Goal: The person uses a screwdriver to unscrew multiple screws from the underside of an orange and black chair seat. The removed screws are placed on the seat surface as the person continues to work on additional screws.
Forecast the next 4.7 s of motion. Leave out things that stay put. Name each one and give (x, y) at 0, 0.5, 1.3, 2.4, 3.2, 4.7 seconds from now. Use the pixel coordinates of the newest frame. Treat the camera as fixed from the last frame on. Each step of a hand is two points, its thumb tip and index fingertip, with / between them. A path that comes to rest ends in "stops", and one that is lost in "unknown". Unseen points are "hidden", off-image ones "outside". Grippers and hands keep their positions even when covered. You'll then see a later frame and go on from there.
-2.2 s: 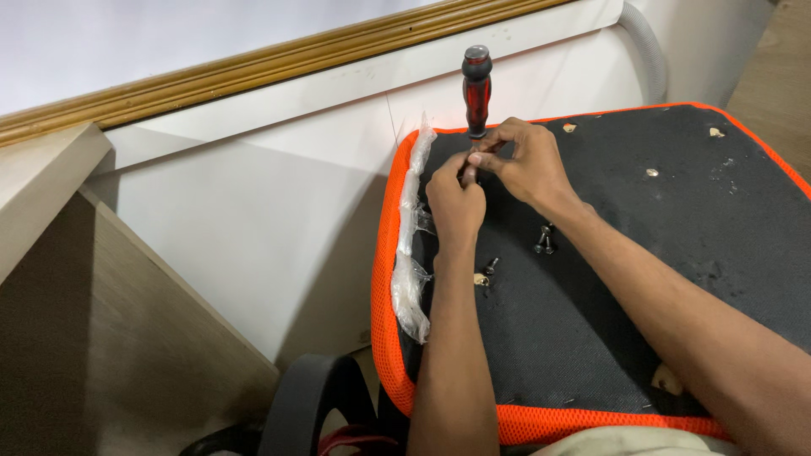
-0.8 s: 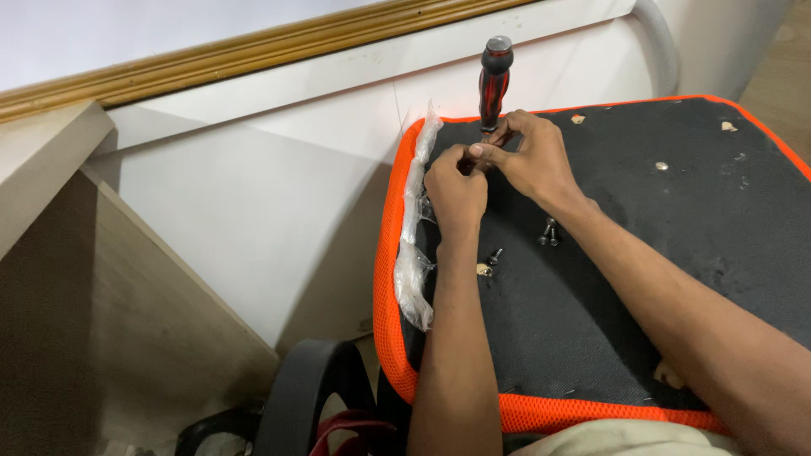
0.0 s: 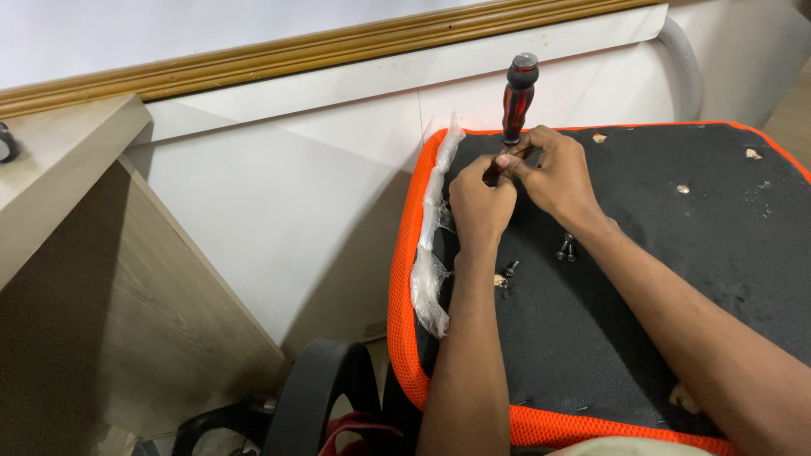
red and black screwdriver: (514, 118) (508, 121) (516, 120) (532, 117) (532, 116) (526, 124)

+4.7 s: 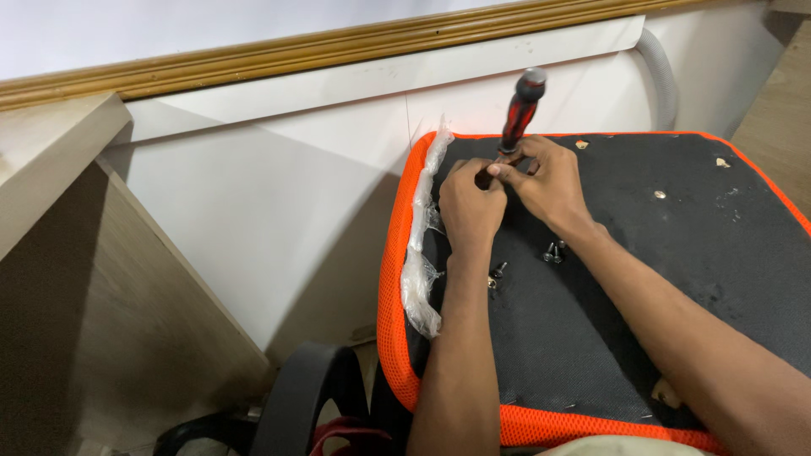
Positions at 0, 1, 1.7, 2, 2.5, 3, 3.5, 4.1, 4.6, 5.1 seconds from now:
red and black screwdriver: (513, 130) (510, 120) (505, 126) (504, 123) (511, 127) (499, 133) (537, 114) (561, 133) (523, 138) (532, 137)
left hand: (496, 173)/(493, 167) (490, 171)/(492, 161) (491, 172)/(492, 165) (488, 171)/(492, 163) (488, 173)/(492, 170) (482, 177)/(487, 168) (487, 173)/(485, 172) (547, 250)/(533, 227) (516, 269)/(509, 253) (429, 163)/(422, 165)
right hand: (492, 169)/(504, 162) (494, 161)/(504, 154) (501, 159)/(495, 154) (499, 157)/(490, 151) (495, 161)/(493, 152) (487, 166)/(496, 157) (503, 148)/(514, 147) (511, 149)/(516, 157) (478, 151)/(483, 157) (480, 145)/(488, 155)

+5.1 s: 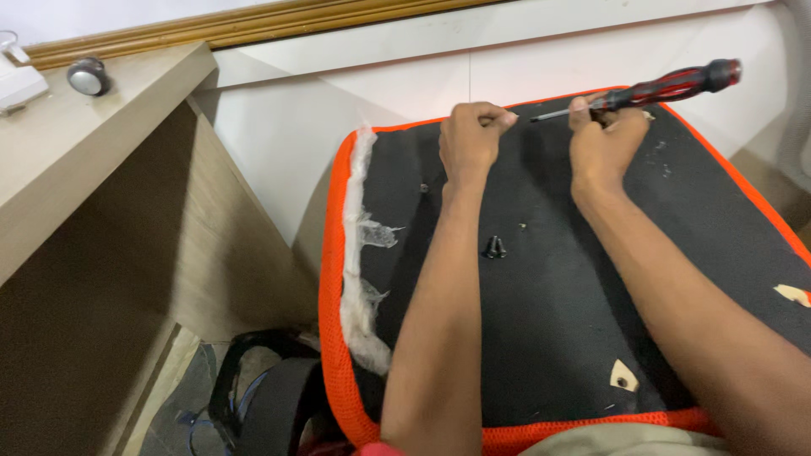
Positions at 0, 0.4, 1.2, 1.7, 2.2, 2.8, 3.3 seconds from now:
red and black screwdriver: (637, 95) (618, 98) (606, 98) (605, 98) (615, 97) (662, 85) (665, 88)
left hand: (514, 118)/(506, 121) (499, 107)/(497, 112) (490, 113)/(490, 97) (499, 111)/(496, 111) (522, 108)/(511, 115) (538, 94)/(547, 89) (555, 97)/(562, 90)
right hand: (574, 102)/(581, 113) (559, 105)/(564, 111) (547, 110)/(552, 113) (549, 109)/(555, 114) (557, 108)/(563, 114) (596, 95)/(603, 102) (598, 99)/(607, 103)

